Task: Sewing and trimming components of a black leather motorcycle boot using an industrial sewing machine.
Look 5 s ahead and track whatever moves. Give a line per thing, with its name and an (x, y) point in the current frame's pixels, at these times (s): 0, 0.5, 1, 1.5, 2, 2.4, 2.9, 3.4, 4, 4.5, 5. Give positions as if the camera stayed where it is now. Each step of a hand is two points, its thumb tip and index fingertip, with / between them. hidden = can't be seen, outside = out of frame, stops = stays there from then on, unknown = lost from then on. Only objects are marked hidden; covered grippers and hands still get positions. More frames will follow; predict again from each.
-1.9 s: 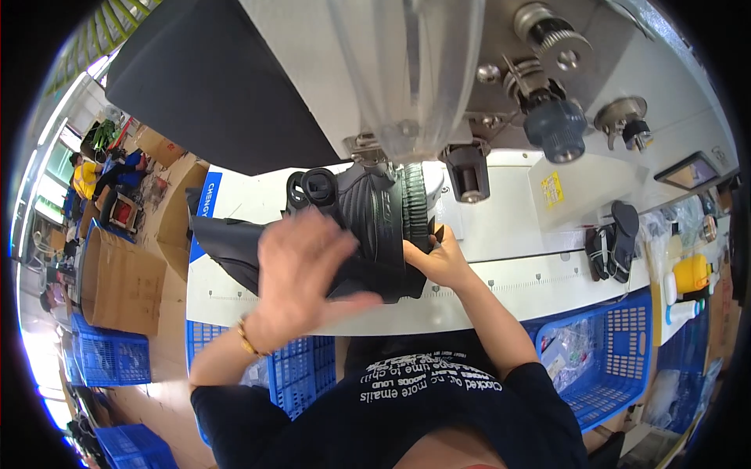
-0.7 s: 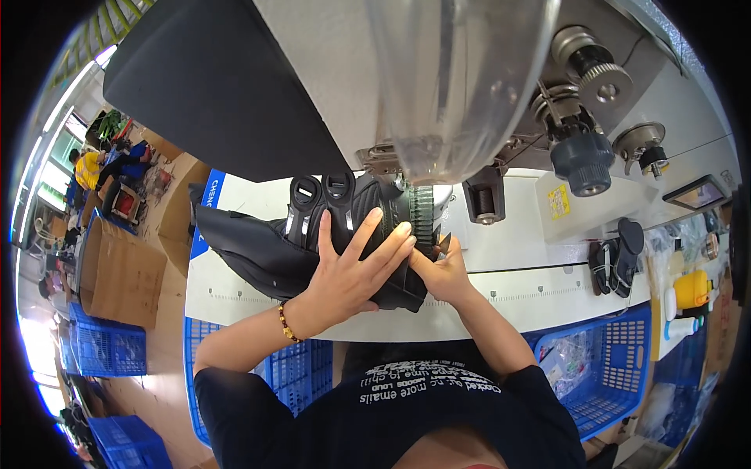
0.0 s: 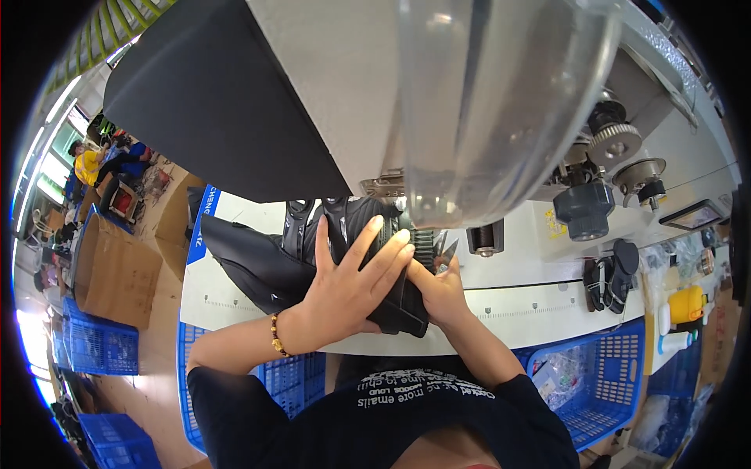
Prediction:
black leather motorcycle boot: (315, 260) (321, 258) (322, 260) (318, 264) (323, 260) (326, 262) (326, 271) (324, 264) (331, 263) (341, 271) (335, 278)
metal thread snips: (444, 256) (443, 238) (443, 253) (441, 263) (441, 244) (445, 263) (445, 277) (443, 259) (439, 261) (465, 296) (460, 293)
left hand: (377, 328)/(407, 253) (368, 327)/(400, 233) (376, 331)/(406, 255) (378, 337)/(398, 257) (374, 331)/(401, 237) (383, 333)/(406, 258) (374, 344)/(403, 261) (372, 330)/(404, 243) (386, 323)/(406, 251) (381, 322)/(412, 238) (382, 326)/(412, 242)
right hand: (407, 259)/(402, 253) (402, 244)/(399, 238) (406, 266)/(406, 260) (401, 270)/(399, 254) (401, 254)/(395, 241) (411, 275)/(409, 266) (408, 285)/(405, 274) (406, 268)/(410, 253) (407, 275)/(408, 264) (426, 299)/(420, 307) (423, 295)/(422, 301)

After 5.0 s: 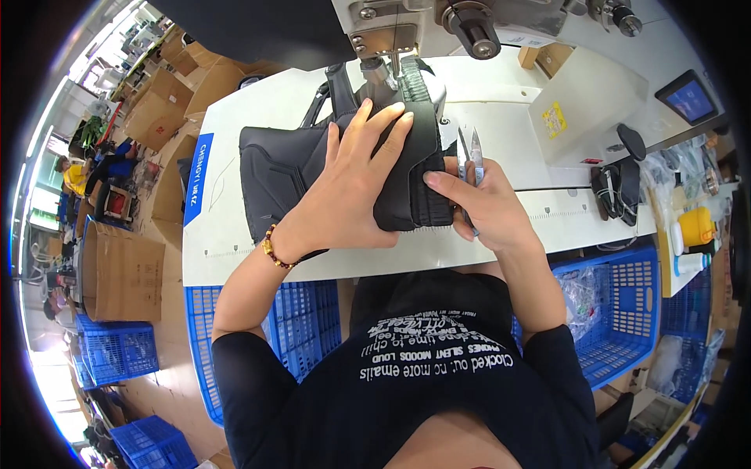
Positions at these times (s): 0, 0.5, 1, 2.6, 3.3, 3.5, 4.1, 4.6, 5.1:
black leather motorcycle boot: (334, 170) (336, 163) (325, 154) (307, 145) (303, 139) (303, 132) (340, 118) (355, 124) (337, 114)
metal thread snips: (471, 170) (469, 163) (446, 147) (443, 137) (434, 136) (424, 143) hidden hidden hidden
left hand: (391, 225)/(411, 120) (393, 222)/(410, 119) (387, 220)/(414, 134) (371, 198)/(408, 124) (357, 193)/(401, 117) (347, 180)/(397, 116) (370, 137)/(388, 116) (365, 124)/(383, 111) (370, 131)/(385, 112)
right hand: (432, 174)/(432, 185) (433, 171)/(432, 179) (412, 170)/(407, 159) (405, 158)/(403, 144) (392, 154)/(391, 141) (382, 152)/(383, 144) (465, 118)/(463, 102) (460, 115)/(459, 95) (459, 112)/(467, 103)

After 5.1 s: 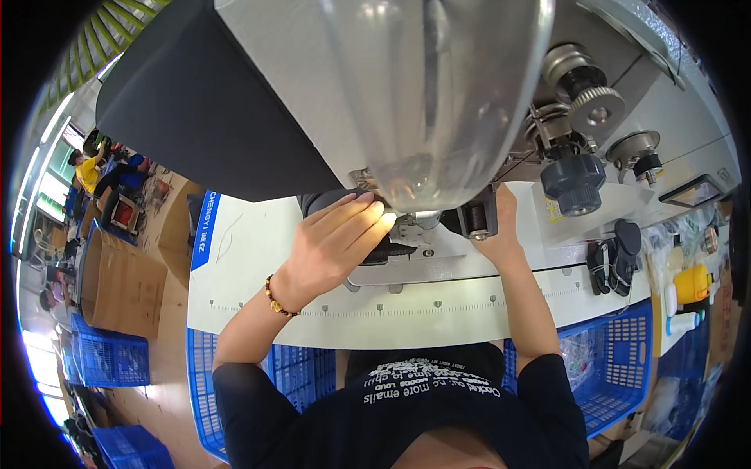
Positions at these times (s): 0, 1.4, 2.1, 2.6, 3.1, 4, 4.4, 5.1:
black leather motorcycle boot: (340, 217) (315, 234) (324, 258) (321, 258) (332, 263) (316, 264) (323, 280) (317, 253)
metal thread snips: hidden (492, 210) (692, 238) (694, 202) (647, 209) (413, 242) (428, 247) (428, 257)
left hand: (371, 235)/(386, 219) (387, 246)/(389, 248) (331, 219)/(330, 203) (323, 220)/(320, 204) (367, 210)/(378, 217) (363, 208)/(380, 211) (368, 217)/(376, 209) (368, 309)/(399, 246)
right hand: (460, 209)/(468, 202) (460, 200)/(459, 192) (716, 230)/(713, 223) (719, 194)/(704, 183) (734, 211)/(728, 203) (383, 241)/(379, 249) (393, 239)/(389, 245) (410, 268)/(403, 257)

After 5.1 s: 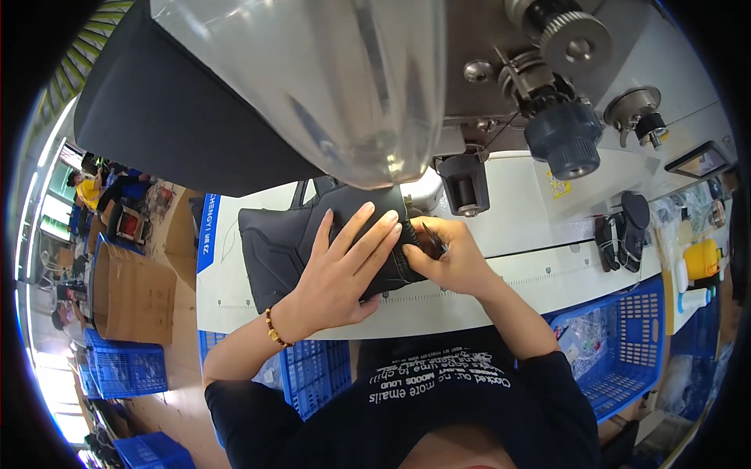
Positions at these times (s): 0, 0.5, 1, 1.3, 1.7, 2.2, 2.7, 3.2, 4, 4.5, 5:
black leather motorcycle boot: (317, 244) (315, 251) (313, 247) (307, 237) (314, 234) (319, 237) (323, 236) (353, 267) (370, 290) (363, 290) (348, 279)
metal thread snips: (431, 240) (438, 257) (445, 242) (434, 241) (426, 238) (436, 234) (431, 226) (453, 219) hidden hidden hidden
left hand: (373, 298)/(398, 231) (364, 296)/(399, 234) (365, 292)/(397, 226) (351, 282)/(389, 221) (364, 275)/(384, 210) (369, 278)/(383, 208) (372, 272)/(385, 199) (367, 237)/(348, 192) (401, 230)/(399, 190) (404, 214)/(400, 200) (388, 203)/(372, 195)
right hand: (412, 253)/(405, 242) (407, 259)/(393, 246) (409, 251)/(394, 238) (396, 242)/(387, 239) (396, 244)/(396, 242) (402, 234)/(401, 246) (399, 224)/(403, 237) (418, 220)/(421, 228) (429, 220)/(438, 224) (430, 216)/(436, 199) (426, 211)/(436, 187)

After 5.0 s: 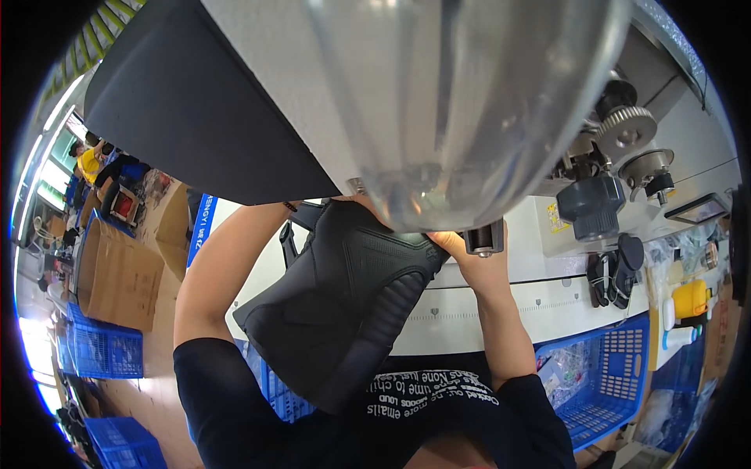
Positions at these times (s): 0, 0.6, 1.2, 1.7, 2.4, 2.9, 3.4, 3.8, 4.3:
black leather motorcycle boot: (343, 293) (342, 254) (336, 236) (340, 229) (309, 247) (318, 257) (311, 257) (316, 246) (316, 240)
metal thread snips: hidden (460, 250) (447, 255) (448, 258) (443, 252) (449, 259) (449, 263) hidden hidden
left hand: (392, 222)/(375, 211) (356, 346)/(359, 257) (381, 305)/(370, 274) (384, 261)/(372, 247) (373, 274)/(393, 257) (383, 276)/(398, 258) (384, 273)/(400, 253) (379, 259)/(394, 244) (377, 257)/(395, 243)
right hand: (428, 234)/(440, 211) (415, 241)/(432, 224) (401, 260)/(418, 255) (408, 269)/(408, 262) (408, 250)/(404, 247) (422, 261)/(411, 259) (417, 257)/(409, 253) (441, 248)/(437, 237) (450, 238)/(465, 217)

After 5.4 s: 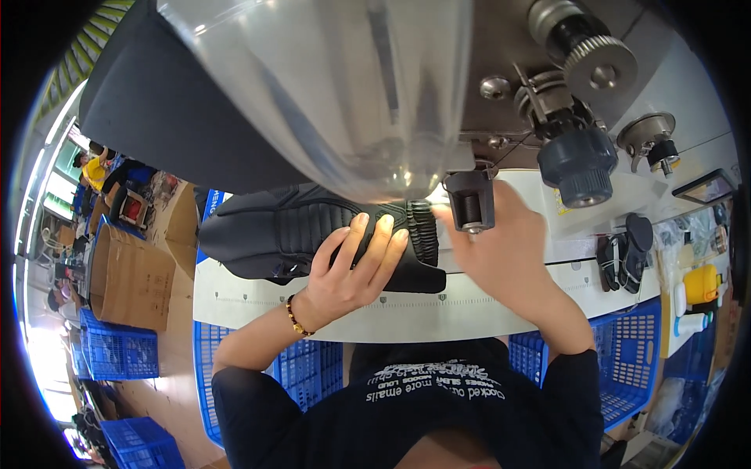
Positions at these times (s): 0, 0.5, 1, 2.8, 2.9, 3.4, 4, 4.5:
metal thread snips: hidden (456, 243) (453, 239) (450, 241) (452, 241) (466, 238) (448, 211) hidden
right hand: (443, 218)/(466, 213) (420, 248)/(418, 250) (417, 236)/(416, 244) (423, 244)/(430, 256) (423, 241)/(433, 258) (427, 234)/(441, 247) (439, 225)/(455, 222) (454, 222)/(454, 215)

